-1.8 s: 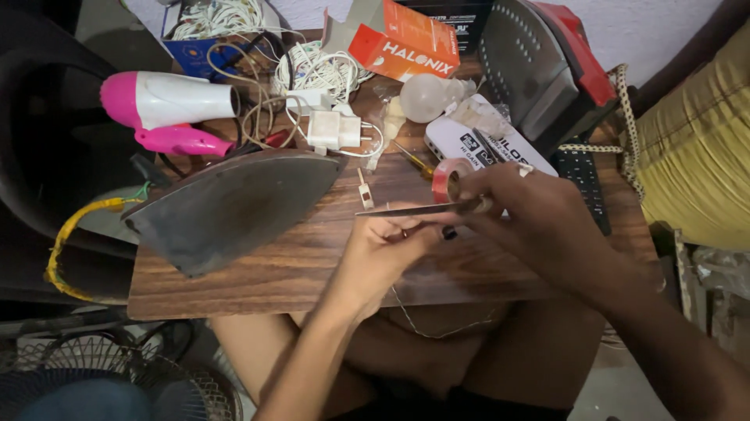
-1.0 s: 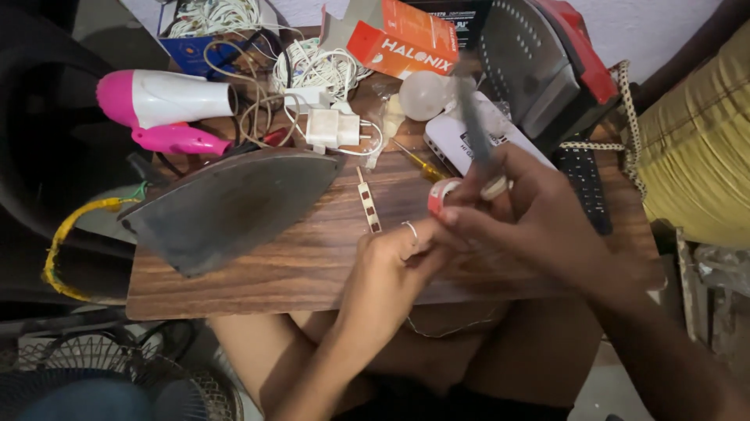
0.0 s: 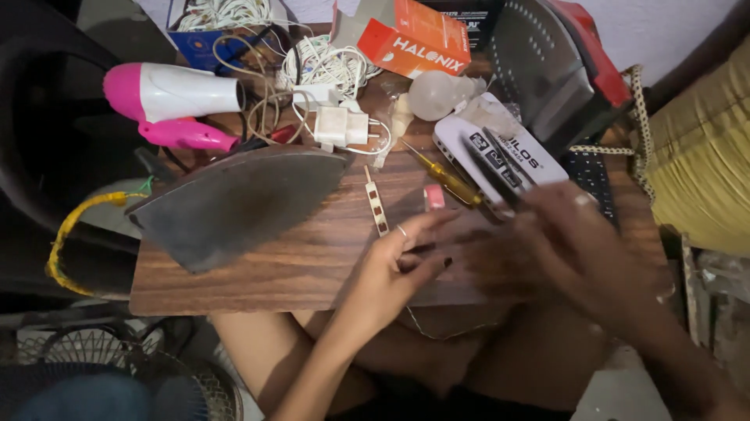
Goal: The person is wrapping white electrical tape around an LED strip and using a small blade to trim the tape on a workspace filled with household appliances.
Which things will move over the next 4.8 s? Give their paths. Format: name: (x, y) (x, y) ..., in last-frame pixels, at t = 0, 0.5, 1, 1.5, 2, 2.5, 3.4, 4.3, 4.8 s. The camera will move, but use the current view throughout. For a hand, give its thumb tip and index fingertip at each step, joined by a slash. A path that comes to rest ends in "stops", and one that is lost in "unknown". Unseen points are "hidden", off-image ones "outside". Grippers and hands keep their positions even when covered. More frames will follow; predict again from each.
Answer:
small knife with orange handle: (502, 196) (507, 246) (510, 247) (512, 249) (516, 250) (492, 242) (472, 234) (450, 233) (446, 219)
tape roll with red and white core: (435, 196) (464, 189) (490, 190) (498, 185) (494, 186) (506, 173) (489, 189) (479, 200) (438, 171)
white LED strip with wire: (377, 208) (386, 196) (387, 195) (387, 189) (398, 193) (401, 188) (396, 184) (385, 189) (379, 189)
left hand: (443, 264)/(449, 212) (454, 242)/(478, 193) (466, 246)/(506, 210) (469, 253)/(509, 201) (481, 261)/(512, 196) (491, 271)/(520, 188) (470, 263)/(487, 192) (466, 258)/(474, 208) (434, 217)/(428, 148)
right hand: (524, 226)/(518, 198) (541, 282)/(533, 250) (566, 279)/(512, 239) (553, 284)/(509, 242) (569, 288)/(505, 250) (564, 286)/(514, 248) (519, 281)/(484, 248) (491, 276)/(464, 246) (492, 283)/(471, 250)

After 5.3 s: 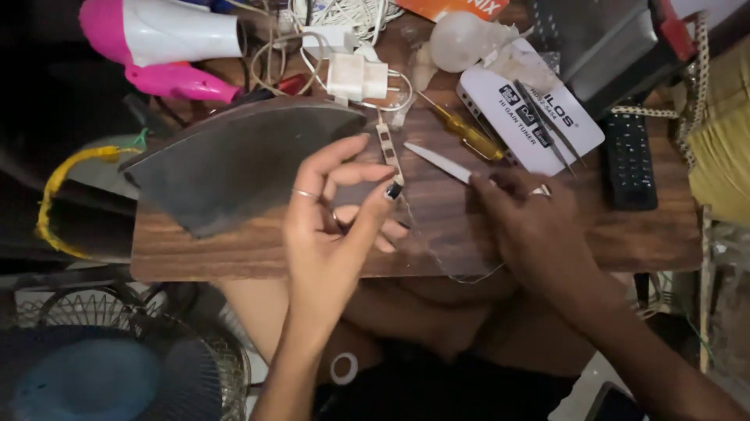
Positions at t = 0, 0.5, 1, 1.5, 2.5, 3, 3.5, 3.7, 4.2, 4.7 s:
small knife with orange handle: (463, 174) (485, 185) stops
tape roll with red and white core: (343, 368) (345, 378) (531, 215) (547, 91) stops
white LED strip with wire: (389, 152) (379, 158) (382, 152) (387, 156) hidden hidden hidden hidden (365, 108) (368, 146)
piece of clear tape: hidden hidden hidden hidden (535, 97) (571, 110) (463, 181) (434, 181) (397, 186) (371, 191)
left hand: (384, 194)/(355, 140) (376, 206)/(357, 165) (393, 225)/(384, 188) (429, 237)/(419, 195) (441, 174)/(425, 116) (480, 173)/(490, 145) (419, 167)/(420, 137) (413, 181)/(412, 154) (384, 170)/(370, 136) (364, 202)/(346, 177)
right hand: (500, 220)/(474, 182) (363, 381)/(343, 360) (516, 229)/(526, 198) (491, 256)/(465, 231) (578, 77)/(568, 74) (629, 93)/(608, 96) (548, 191)/(528, 193) (625, 163)/(558, 170) (438, 166)/(428, 149) (420, 142)/(412, 143)

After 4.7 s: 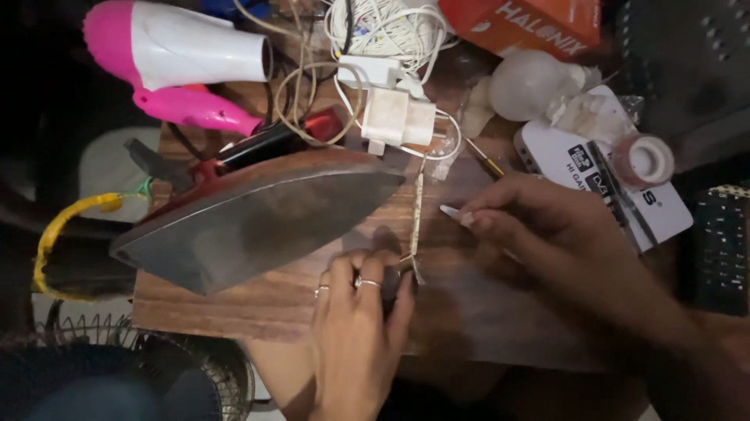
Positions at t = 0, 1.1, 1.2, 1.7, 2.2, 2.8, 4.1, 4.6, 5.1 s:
white LED strip with wire: (417, 216) (425, 222) (425, 218) (437, 216) (443, 219) (448, 222) (436, 221) (445, 217) (446, 219)
piece of clear tape: (417, 271) (427, 281) (432, 275) (444, 274) (452, 277) (450, 278) (440, 276) (469, 288) (449, 281)
left hand: (408, 282)/(390, 254) (410, 286)/(401, 261) (412, 289)/(402, 255) (433, 297)/(419, 257) (444, 301)/(434, 266) (452, 302)/(444, 265) (428, 295)/(425, 271) (438, 300)/(427, 265) (440, 298)/(410, 257)
right hand: (484, 228)/(472, 221) (468, 261)/(451, 267) (468, 268)/(454, 269) (461, 283)/(466, 283) (466, 291)/(468, 282) (458, 285)/(460, 288) (458, 269)/(453, 292) (461, 267)/(437, 268) (462, 250)/(427, 269)

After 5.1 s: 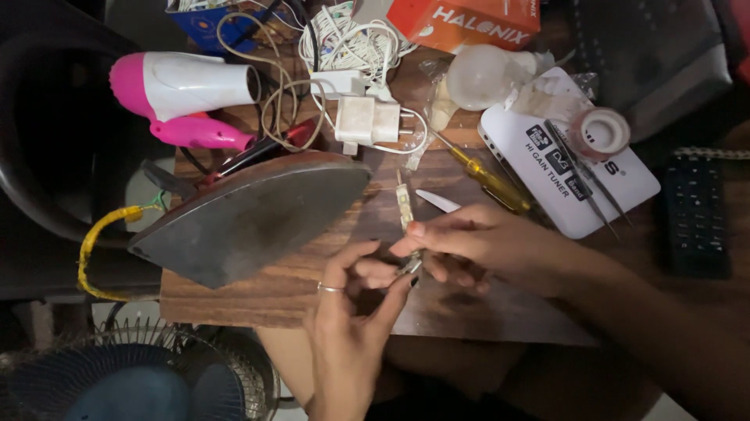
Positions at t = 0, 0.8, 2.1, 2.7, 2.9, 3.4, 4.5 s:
white LED strip with wire: (405, 208) (396, 217) (409, 205) (423, 281) (419, 287) (418, 204) (407, 198)
piece of clear tape: (412, 264) (396, 265) (410, 281) (423, 283) (419, 288) (397, 267) (401, 259)
left hand: (405, 281)/(373, 244) (389, 278)/(379, 261) (401, 288)/(398, 273) (411, 297)/(408, 274) (401, 292)/(412, 271) (379, 262)/(381, 251) (389, 257)/(385, 239)
right hand: (418, 234)/(397, 256) (415, 275)/(409, 268) (407, 266)/(406, 254) (408, 267)/(400, 231) (411, 260)/(396, 232) (416, 264)/(404, 251) (408, 274)/(413, 242)

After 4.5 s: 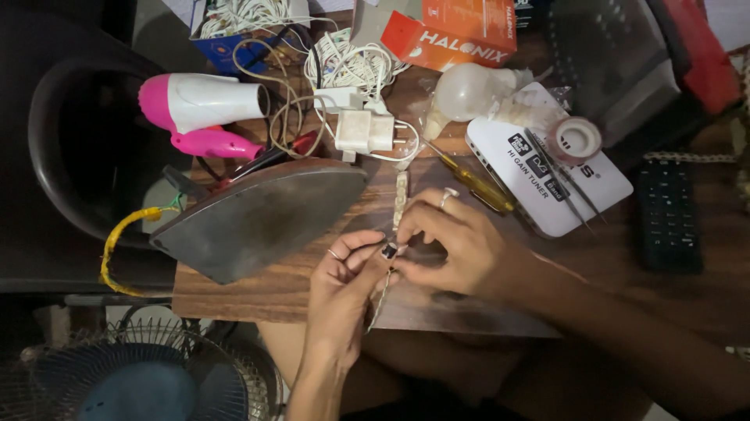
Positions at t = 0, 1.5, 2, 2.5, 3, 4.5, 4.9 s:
white LED strip with wire: (401, 199) (383, 193) (414, 243) (423, 280) hidden (407, 207) (397, 212)
piece of clear tape: (395, 255) (382, 234) (407, 257) (422, 282) (392, 281) (386, 271) (385, 263)
left hand: (385, 254)/(382, 238) (376, 252)/(370, 230) (387, 274)/(385, 255) (411, 291)/(417, 271) (383, 276)/(385, 261) (374, 271)/(379, 255) (373, 267)/(375, 252)
right hand: (401, 268)/(405, 238) (413, 249)/(395, 229) (409, 247)/(385, 228) (413, 267)/(400, 247) (401, 284)/(400, 268) (400, 295)/(387, 257) (400, 277)/(394, 252)

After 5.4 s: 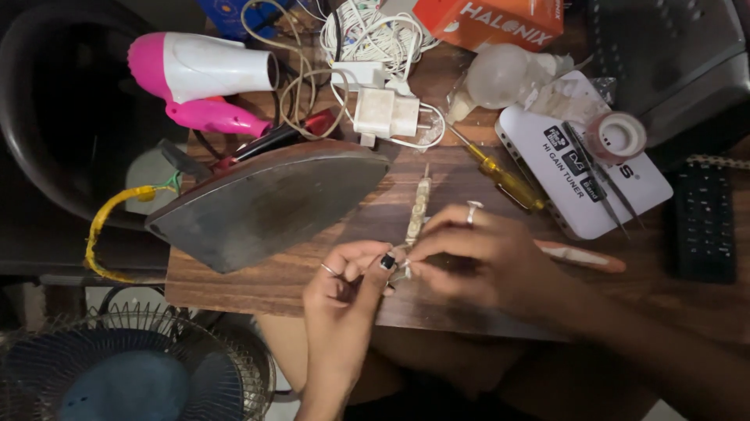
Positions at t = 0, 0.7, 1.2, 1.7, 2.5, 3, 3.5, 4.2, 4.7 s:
white LED strip with wire: (418, 209) (422, 209) (422, 211) (436, 203) (448, 256) (457, 289) (431, 265) (418, 215) (403, 212)
piece of clear tape: (402, 261) (408, 268) (406, 268) hidden hidden hidden (423, 276) (403, 270) (407, 264)
left hand: (384, 262)/(387, 252) (405, 279)/(401, 251) (403, 277)/(403, 250) (400, 277)/(385, 232) (421, 298)/(421, 275) (441, 313)/(447, 297) (413, 283)/(403, 265) (386, 274)/(361, 238) (390, 271)/(370, 237)
right hand: (423, 279)/(416, 258) (445, 264)/(418, 262) (423, 282)/(413, 260) (437, 274)/(420, 272) (439, 271)/(417, 246) (419, 271)/(424, 261) (425, 247)/(424, 233) (425, 297)/(413, 277) (413, 294)/(415, 268)

